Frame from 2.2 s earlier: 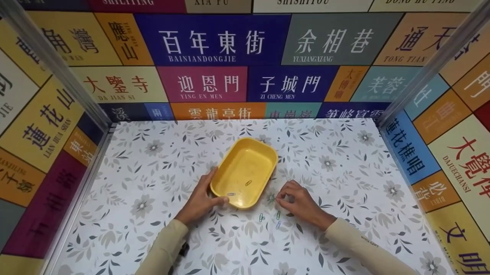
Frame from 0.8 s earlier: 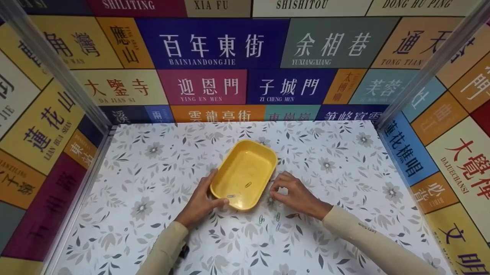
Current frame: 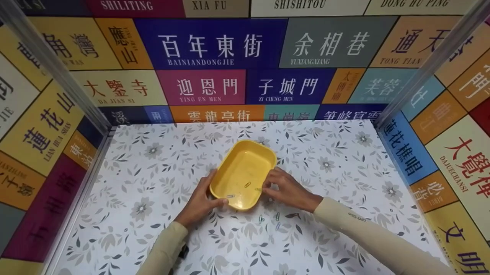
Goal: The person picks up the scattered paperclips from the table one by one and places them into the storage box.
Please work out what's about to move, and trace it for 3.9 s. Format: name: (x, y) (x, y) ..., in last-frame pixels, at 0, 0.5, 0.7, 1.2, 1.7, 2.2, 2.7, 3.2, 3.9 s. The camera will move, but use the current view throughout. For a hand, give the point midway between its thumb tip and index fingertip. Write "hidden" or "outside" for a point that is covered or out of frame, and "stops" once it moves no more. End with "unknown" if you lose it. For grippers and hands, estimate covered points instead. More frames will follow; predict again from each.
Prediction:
green paperclip: (258, 189) (253, 188) (250, 189) (245, 190) (243, 193) (241, 197) (241, 198) (247, 196) (247, 196)
right hand: (268, 187) (263, 186) (261, 185) (254, 187) (253, 189) (252, 191) (249, 192) (249, 190) (255, 187)

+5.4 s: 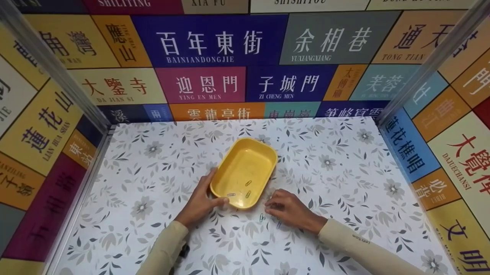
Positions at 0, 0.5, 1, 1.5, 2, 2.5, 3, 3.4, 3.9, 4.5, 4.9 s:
green paperclip: (262, 218) (262, 218) (262, 218) (261, 217) (260, 218) (261, 219) (262, 220) (262, 219) (263, 218) (264, 210) (262, 200)
right hand: (270, 205) (269, 208) (266, 211) (265, 212) (266, 213) (267, 214) (268, 216) (268, 216) (268, 214) (270, 203) (269, 197)

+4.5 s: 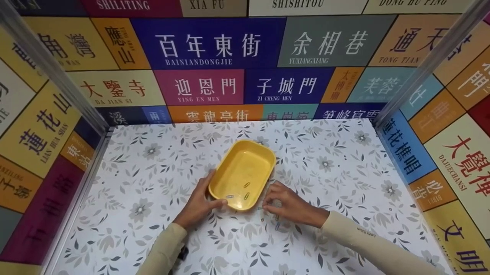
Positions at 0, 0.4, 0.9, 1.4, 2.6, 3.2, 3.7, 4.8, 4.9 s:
green paperclip: (263, 212) (260, 202) (256, 196) (254, 190) (247, 182) (244, 180) (239, 183) (238, 187) (238, 187)
right hand: (269, 204) (268, 199) (266, 193) (263, 187) (256, 179) (253, 175) (247, 178) stops

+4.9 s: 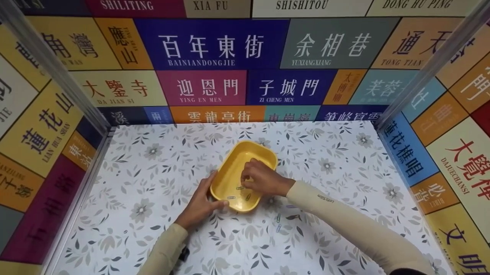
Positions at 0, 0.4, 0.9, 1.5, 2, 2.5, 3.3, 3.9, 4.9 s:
right hand: (247, 181) (252, 185) (255, 193) (265, 203) (271, 208) (275, 211) (276, 214) stops

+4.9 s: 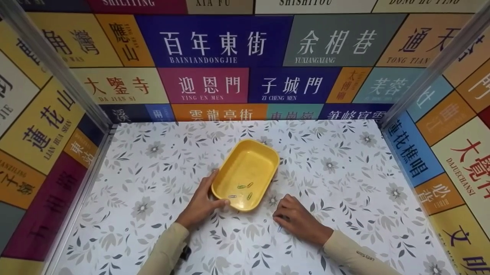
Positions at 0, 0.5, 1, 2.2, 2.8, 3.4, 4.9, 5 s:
white paperclip: hidden hidden hidden (269, 217) (263, 209) (260, 203) (257, 187) (256, 186)
right hand: (278, 215) (278, 214) (280, 215) (276, 210) (273, 206) (270, 201) (265, 184) (265, 184)

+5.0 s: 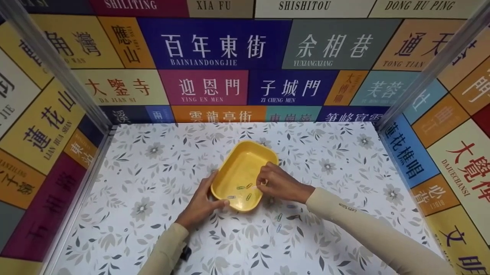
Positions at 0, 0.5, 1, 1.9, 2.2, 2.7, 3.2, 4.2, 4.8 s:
white paperclip: (255, 186) (253, 182) (251, 180) (245, 178) (244, 178) (242, 179) (240, 179) hidden hidden
right hand: (264, 184) (261, 180) (259, 176) (253, 175) (251, 175) (249, 174) (248, 175) (254, 180) (258, 187)

